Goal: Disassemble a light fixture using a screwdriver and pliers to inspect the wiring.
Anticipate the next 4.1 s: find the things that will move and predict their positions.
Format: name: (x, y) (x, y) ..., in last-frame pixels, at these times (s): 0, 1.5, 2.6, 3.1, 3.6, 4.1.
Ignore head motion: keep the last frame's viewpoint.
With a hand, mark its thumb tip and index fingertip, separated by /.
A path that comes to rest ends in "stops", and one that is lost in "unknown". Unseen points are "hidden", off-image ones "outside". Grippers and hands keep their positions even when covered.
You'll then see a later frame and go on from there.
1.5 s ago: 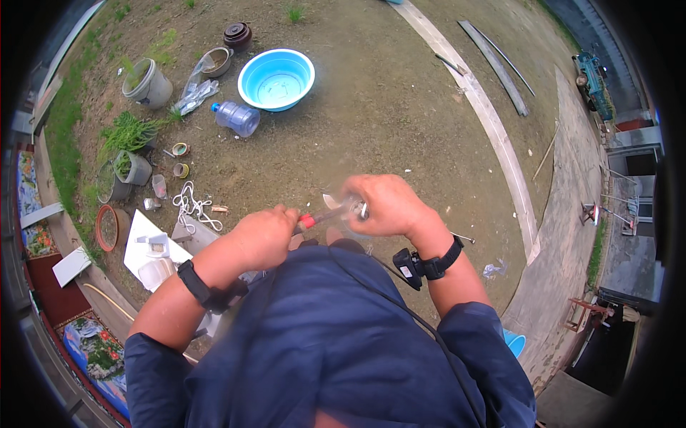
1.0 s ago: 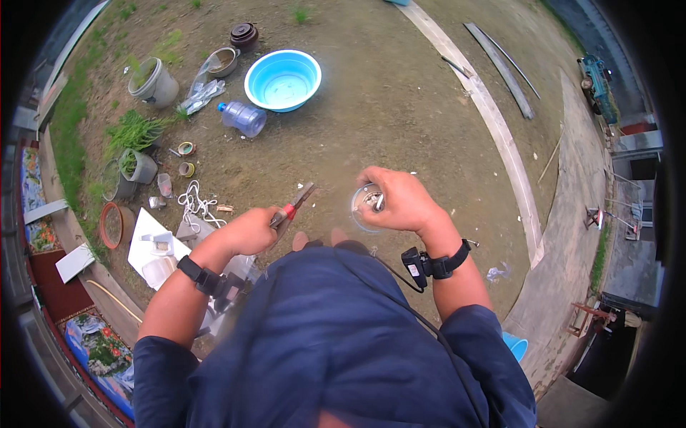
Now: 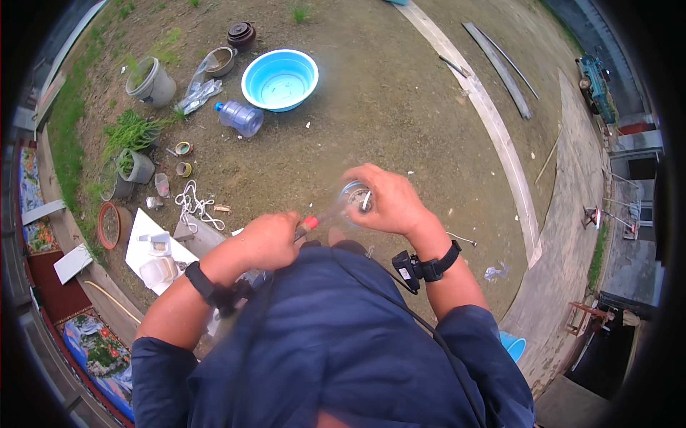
round white light fixture with wires: (358, 198) (373, 181) (362, 168) (356, 176) (355, 181) (359, 181)
left hand: (299, 244)/(293, 230) (294, 246)/(301, 236) (297, 239)/(310, 202) (304, 243)/(310, 214) (307, 250)/(308, 227) (301, 251)/(303, 234)
right hand: (352, 209)/(350, 183) (377, 164)/(371, 154) (340, 177)/(359, 148) (336, 188)/(352, 153) (337, 190)/(352, 159) (351, 179)/(360, 161)

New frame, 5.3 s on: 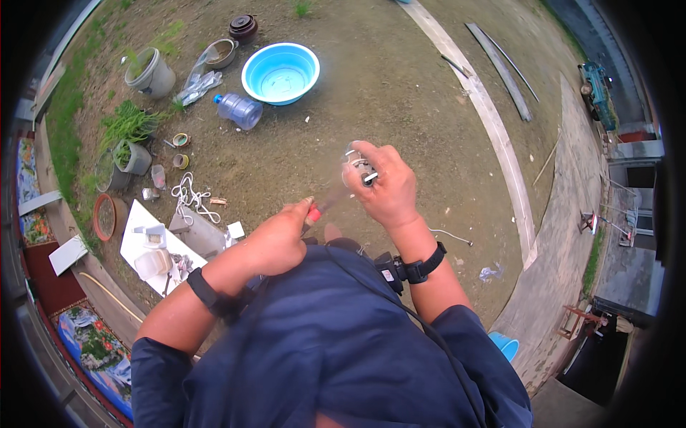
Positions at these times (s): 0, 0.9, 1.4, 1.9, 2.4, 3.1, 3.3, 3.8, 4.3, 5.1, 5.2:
red-collared pliers: (315, 213) (306, 219) (288, 207) (269, 181) (287, 197) (286, 179) (289, 188) (309, 221) (324, 222) stops
round white light fixture with wires: (360, 170) (376, 175) (366, 181) (362, 178) (370, 180) (363, 175) (364, 175) (362, 165) (368, 156) (360, 156) (360, 156)
left hand: (299, 239)/(308, 200) (298, 242)/(301, 226) (287, 235)/(298, 214) (291, 217)/(287, 180) (284, 220)/(282, 187) (285, 215)/(286, 189) (290, 227)/(294, 198) (288, 262)/(310, 237) (302, 273)/(333, 233) (300, 267)/(333, 234) (297, 268)/(332, 236)
right hand: (345, 168)/(357, 147) (362, 170)/(360, 156) (372, 160)/(360, 158) (351, 199)/(360, 151) (352, 202)/(365, 150) (347, 199)/(365, 141) (346, 199)/(366, 138) (348, 190)/(376, 126) (365, 180)/(385, 126) (359, 180)/(374, 128) (359, 180)/(375, 127)

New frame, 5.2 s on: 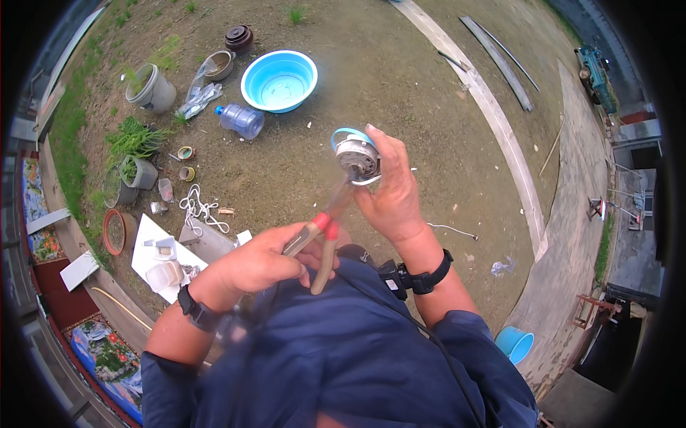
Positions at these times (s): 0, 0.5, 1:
red-collared pliers: (327, 225) (314, 230) (322, 236)
left hand: (302, 272)/(335, 239) (284, 273)/(320, 240) (291, 282)/(330, 245)
right hand: (359, 182)/(369, 129) (381, 173)/(359, 151) (400, 151)/(347, 147)

